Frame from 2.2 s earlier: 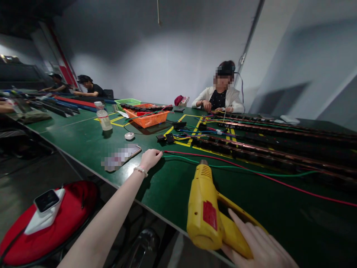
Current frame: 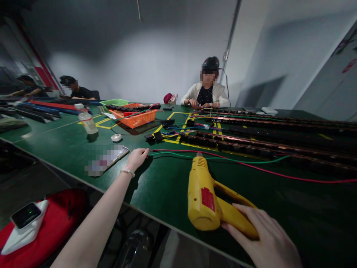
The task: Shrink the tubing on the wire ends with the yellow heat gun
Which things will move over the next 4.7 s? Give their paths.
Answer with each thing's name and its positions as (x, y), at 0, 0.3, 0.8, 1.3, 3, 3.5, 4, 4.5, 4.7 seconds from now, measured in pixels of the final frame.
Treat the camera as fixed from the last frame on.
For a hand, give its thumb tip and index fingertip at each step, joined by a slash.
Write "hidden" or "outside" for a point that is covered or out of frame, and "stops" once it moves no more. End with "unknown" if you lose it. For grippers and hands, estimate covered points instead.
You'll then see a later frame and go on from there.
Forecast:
yellow heat gun: (208, 195) (209, 195) (185, 194) (149, 192) (195, 202) (195, 202) (195, 200) (177, 195) (163, 193)
right hand: (228, 223)/(234, 208) (232, 229)/(234, 211) (202, 223)/(208, 204) (164, 210)/(167, 193) unknown

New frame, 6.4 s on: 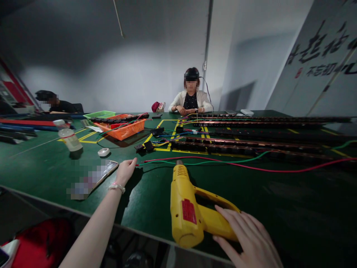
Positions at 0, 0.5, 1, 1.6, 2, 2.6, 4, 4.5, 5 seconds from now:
yellow heat gun: (190, 206) (201, 207) (176, 203) (141, 205) (136, 207) (165, 200) (167, 200) (137, 207) (133, 210)
right hand: (218, 233)/(219, 209) (231, 241)/(230, 216) (203, 232)/(203, 208) (162, 227)/(164, 203) (159, 226)/(164, 203) (193, 224)/(193, 202) (190, 227)/(192, 204) (157, 229)/(160, 204) (157, 230)/(161, 205)

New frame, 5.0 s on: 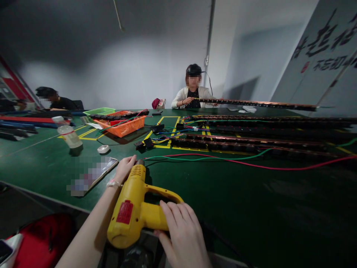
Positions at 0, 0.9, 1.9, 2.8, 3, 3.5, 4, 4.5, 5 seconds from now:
yellow heat gun: (133, 206) (190, 200) (171, 197) (134, 202) (136, 202) (160, 198) (189, 203) (200, 204) (181, 201)
right hand: (156, 227)/(160, 202) (217, 231)/(219, 207) (195, 225)/(197, 202) (153, 225)/(158, 201) (156, 225)/(161, 201) (187, 221)/(185, 200) (218, 232)/(219, 207) (231, 240)/(233, 214) (210, 233)/(210, 209)

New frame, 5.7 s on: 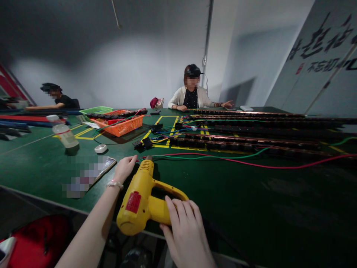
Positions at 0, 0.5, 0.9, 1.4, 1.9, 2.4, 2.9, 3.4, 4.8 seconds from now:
yellow heat gun: (142, 198) (132, 203) (141, 202) (164, 197) (197, 204) (195, 203) (168, 199) (139, 201) (165, 196)
left hand: (137, 156)/(136, 165) (138, 157)/(134, 155) (137, 157)/(135, 163) (137, 156)/(135, 165) (137, 156)/(134, 167) (138, 155)/(134, 168) (138, 155)/(135, 168) (137, 155)/(135, 168) (138, 157)/(137, 165)
right hand: (163, 220)/(166, 198) (153, 225)/(158, 200) (165, 224)/(167, 201) (191, 222)/(191, 200) (227, 239)/(229, 212) (223, 242)/(225, 214) (190, 227)/(193, 202) (160, 224)/(162, 200) (191, 220)/(190, 199)

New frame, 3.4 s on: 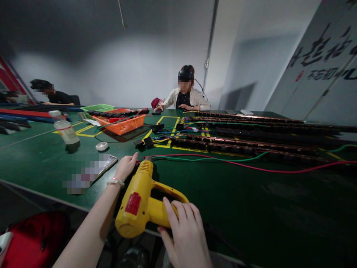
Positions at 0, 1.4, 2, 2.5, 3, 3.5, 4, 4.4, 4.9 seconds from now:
yellow heat gun: (141, 199) (166, 195) (195, 200) (184, 198) (156, 194) (133, 201) (134, 201) (144, 198) (167, 196)
left hand: (139, 154)/(136, 166) (139, 156)/(138, 164) (140, 156)/(138, 164) (140, 156)/(138, 164) (139, 155)/(138, 165) (139, 156)/(135, 155) (138, 156)/(136, 158) (136, 152)/(135, 163) (136, 152)/(134, 164)
right hand: (161, 222)/(164, 199) (192, 220)/(192, 199) (226, 235)/(224, 209) (210, 233)/(210, 209) (176, 219)/(178, 199) (151, 226)/(157, 200) (154, 227)/(159, 200) (165, 221)/(168, 198) (194, 223)/(193, 200)

